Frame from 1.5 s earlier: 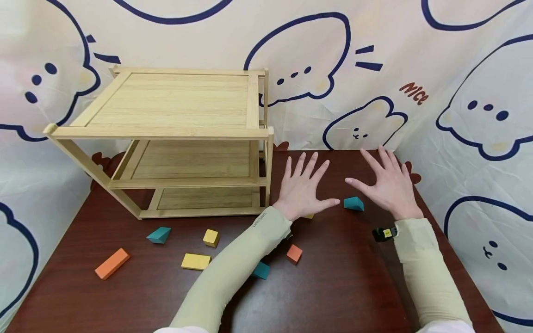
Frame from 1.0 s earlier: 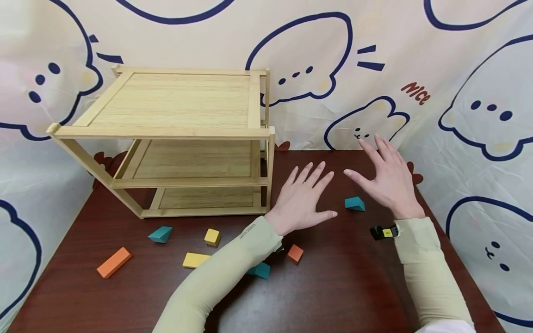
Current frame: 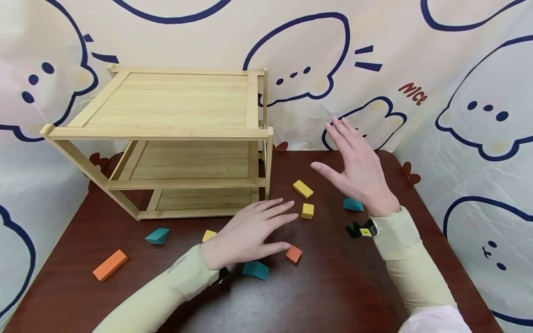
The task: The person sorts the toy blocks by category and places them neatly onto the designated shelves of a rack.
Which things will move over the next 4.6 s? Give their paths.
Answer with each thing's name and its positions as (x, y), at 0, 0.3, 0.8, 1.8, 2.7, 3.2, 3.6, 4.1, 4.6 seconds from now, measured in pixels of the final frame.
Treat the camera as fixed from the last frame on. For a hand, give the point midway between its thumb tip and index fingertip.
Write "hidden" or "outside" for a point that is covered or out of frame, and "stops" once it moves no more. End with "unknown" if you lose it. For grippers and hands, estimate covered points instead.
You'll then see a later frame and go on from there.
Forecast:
long orange block: (110, 265) (110, 265) (110, 265) (110, 265) (110, 265) (110, 265) (114, 265) (119, 256) (130, 243)
left hand: (288, 231) (253, 226) (189, 223) (110, 243) (113, 240) (112, 258) (114, 264) (120, 252) (126, 241)
right hand: (315, 145) (296, 138) (268, 128) (234, 117) stops

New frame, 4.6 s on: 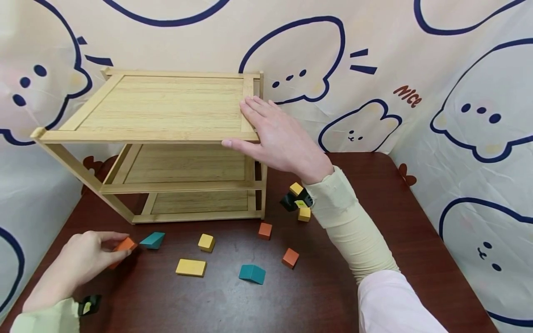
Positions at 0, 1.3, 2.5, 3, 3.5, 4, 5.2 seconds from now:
long orange block: (123, 248) (135, 231) (130, 204) (128, 195) (116, 177) (103, 148) (109, 116)
left hand: (120, 245) (136, 231) (128, 205) (128, 197) (115, 180) (101, 147) (105, 117)

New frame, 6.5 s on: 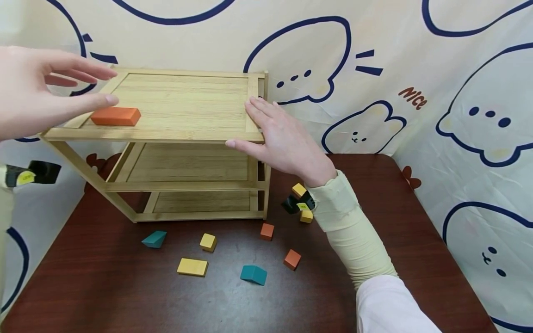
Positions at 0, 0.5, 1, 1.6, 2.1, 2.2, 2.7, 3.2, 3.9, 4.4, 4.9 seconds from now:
left hand: (105, 85) (110, 108) (112, 139) (120, 176) (146, 204) (149, 206) (148, 219) (142, 224) (147, 233) (152, 240) (145, 240)

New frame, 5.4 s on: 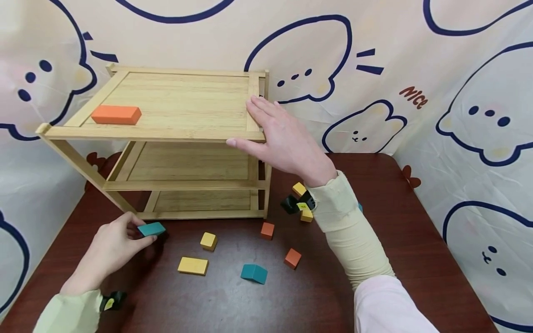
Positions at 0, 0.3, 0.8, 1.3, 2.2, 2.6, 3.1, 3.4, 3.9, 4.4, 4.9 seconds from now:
teal triangular block: (152, 228) (149, 226) (149, 225) (148, 224) (138, 215) (139, 210) (142, 204) (144, 196) (145, 183) (146, 176) (147, 172)
left hand: (143, 234) (141, 231) (141, 230) (143, 224) (138, 217) (137, 212) (137, 209) (139, 200) (141, 187) (143, 179) (143, 172)

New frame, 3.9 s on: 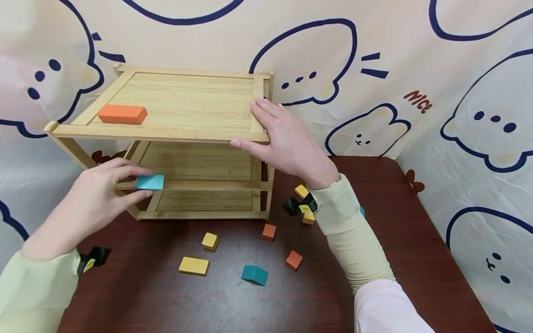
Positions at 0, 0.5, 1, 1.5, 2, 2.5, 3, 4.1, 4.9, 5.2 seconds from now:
teal triangular block: (150, 182) (151, 175) (152, 171) stops
left hand: (145, 186) (147, 178) (148, 171) (147, 169) (146, 166) (146, 174) (151, 185) (195, 216) (209, 236) (211, 241)

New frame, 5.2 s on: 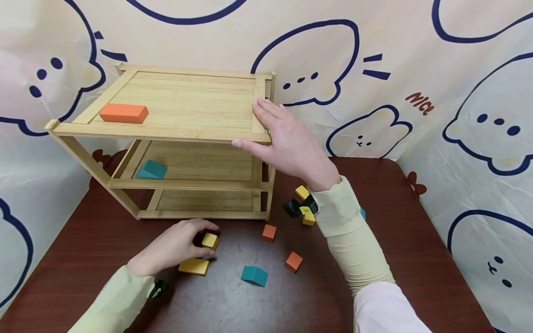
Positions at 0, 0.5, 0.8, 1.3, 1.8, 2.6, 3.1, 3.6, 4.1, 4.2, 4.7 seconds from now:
yellow cube block: (210, 240) (209, 239) (207, 237) (203, 234) (190, 230) (175, 226) (165, 225) (163, 220) (164, 214) (166, 213) (169, 209)
left hand: (211, 241) (207, 242) (205, 236) (197, 232) (185, 229) (171, 226) (159, 224) (158, 221) (159, 216) (160, 215) (163, 211)

